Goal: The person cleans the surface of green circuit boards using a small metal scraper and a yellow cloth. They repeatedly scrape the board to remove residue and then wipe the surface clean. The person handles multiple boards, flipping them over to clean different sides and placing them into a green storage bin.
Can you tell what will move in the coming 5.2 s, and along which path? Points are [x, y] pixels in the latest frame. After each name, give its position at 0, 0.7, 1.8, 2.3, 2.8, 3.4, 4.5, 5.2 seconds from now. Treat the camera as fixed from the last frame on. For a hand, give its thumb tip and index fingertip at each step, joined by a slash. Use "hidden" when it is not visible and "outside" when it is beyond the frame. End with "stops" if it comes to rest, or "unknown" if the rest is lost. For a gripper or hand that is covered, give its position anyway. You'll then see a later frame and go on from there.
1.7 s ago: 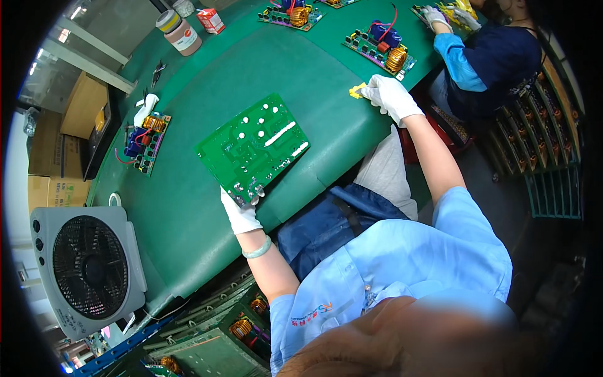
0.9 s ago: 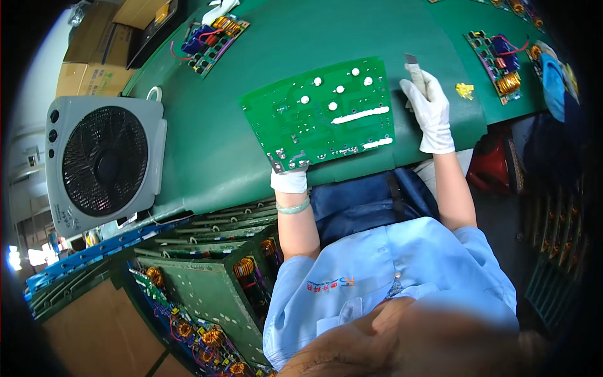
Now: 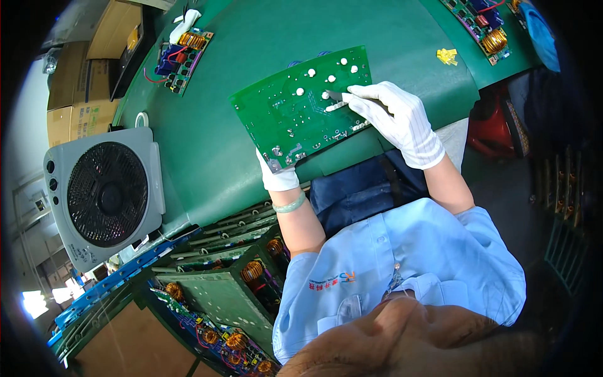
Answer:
small metal scraper blade: [339, 96] [374, 66] [377, 78] [335, 122] [334, 120] [334, 119] [335, 119] [350, 97]
right hand: [357, 107]/[358, 91] [379, 75]/[379, 64] [387, 86]/[379, 76] [351, 135]/[355, 117] [354, 127]/[355, 115] [352, 132]/[352, 123] [352, 129]/[351, 120] [364, 111]/[367, 100]

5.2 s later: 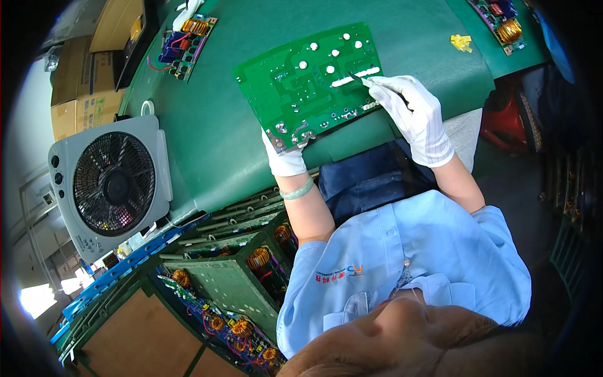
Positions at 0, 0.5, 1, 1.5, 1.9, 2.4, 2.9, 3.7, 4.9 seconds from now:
green circuit board with copper coil: [309, 84] [308, 86] [306, 87] [307, 86] [309, 85] [305, 88] [307, 85] [313, 87] [322, 87]
small metal scraper blade: [361, 80] [465, 51] [468, 53] [473, 49] [415, 26] [401, 32] [405, 34] [410, 37] [419, 46]
right hand: [376, 94]/[379, 84] [473, 63]/[471, 57] [476, 57]/[478, 62] [481, 58]/[482, 59] [403, 39]/[405, 23] [389, 47]/[374, 31] [392, 49]/[377, 32] [393, 52]/[379, 35] [400, 59]/[385, 39]

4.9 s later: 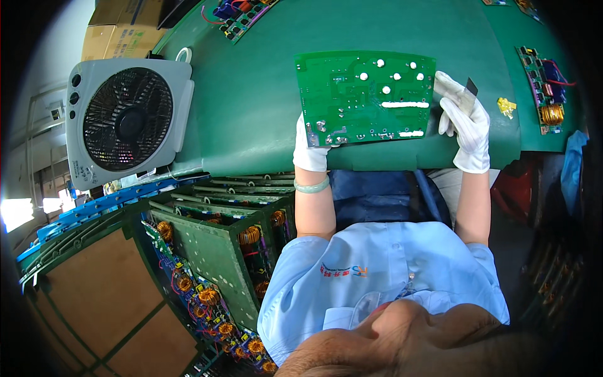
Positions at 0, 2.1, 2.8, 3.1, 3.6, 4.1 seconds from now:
green circuit board with copper coil: [367, 97] [357, 96] [370, 89] [374, 89] [364, 88] [236, 161]
small metal scraper blade: [468, 95] [469, 103] [467, 95] [467, 95] [463, 80] [464, 71]
right hand: [448, 100]/[441, 76] [446, 108]/[437, 104] [446, 102]/[439, 91] [448, 99]/[440, 89] [449, 89]/[441, 76] [446, 80]/[441, 66]

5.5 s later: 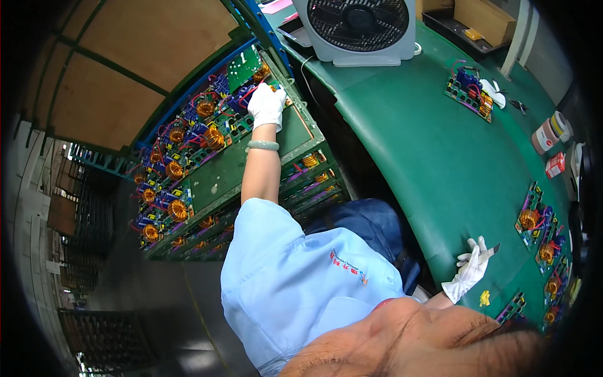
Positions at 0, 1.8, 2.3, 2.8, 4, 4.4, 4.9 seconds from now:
green circuit board with copper coil: [512, 309] hidden hidden hidden [473, 193] stops
left hand: [281, 90]/[268, 92] [447, 193]/[447, 194] [448, 190]/[445, 192] [452, 185]/[451, 186] [453, 170]/[450, 170] [453, 170]/[451, 171] [448, 180]/[446, 181]
right hand: [479, 246]/[483, 239] [509, 330]/[515, 332] [506, 314]/[514, 314] [523, 303]/[533, 301] [472, 213]/[492, 203] [472, 214]/[492, 205] [468, 218]/[488, 208]

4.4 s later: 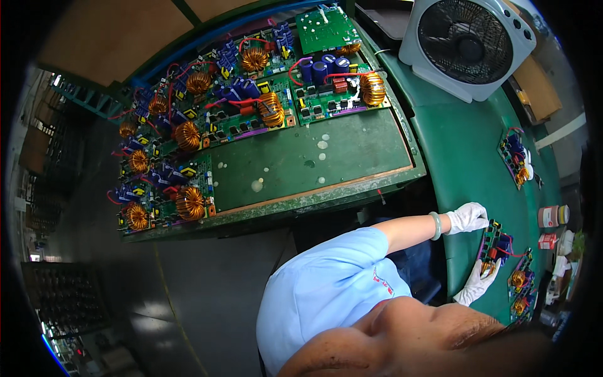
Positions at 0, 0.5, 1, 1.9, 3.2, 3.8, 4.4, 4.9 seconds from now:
left hand: [486, 224]/[482, 223] [482, 233]/[478, 231] [482, 237]/[477, 235] [463, 248]/[467, 240] [459, 249]/[470, 238] [455, 251]/[467, 239] [451, 251]/[466, 242] [446, 244]/[462, 236]
right hand: [482, 262]/[500, 260] [479, 264]/[497, 262] [476, 267]/[493, 263] [484, 255]/[500, 253] [487, 252]/[502, 249] [483, 253]/[500, 250] [481, 264]/[495, 256] [504, 261]/[507, 254]

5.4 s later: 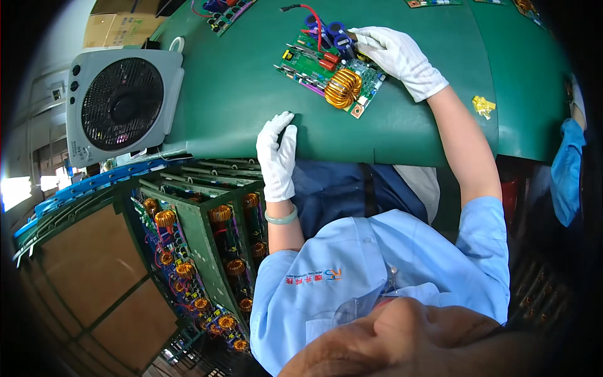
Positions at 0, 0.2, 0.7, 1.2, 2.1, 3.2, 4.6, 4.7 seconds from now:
small metal scraper blade: [361, 39] [367, 34] [390, 25] [381, 38] [375, 86] [355, 53] [342, 86] [352, 80]
green circuit board with copper coil: [332, 68] [334, 67] [333, 63] [312, 102] [315, 98] [346, 129] [350, 151] [350, 147]
left hand: [293, 127]/[291, 118] [289, 124]/[286, 115] [360, 97]/[350, 68] [258, 112]/[246, 89] [290, 131]/[294, 116] [316, 127]/[306, 94] [316, 135]/[309, 99] [317, 139]/[310, 101]
right hand: [357, 46]/[353, 34] [363, 43]/[361, 32] [372, 30]/[365, 19] [364, 51]/[356, 42] [372, 114]/[359, 111] [342, 72]/[343, 65] [345, 102]/[367, 89] [359, 101]/[379, 87]

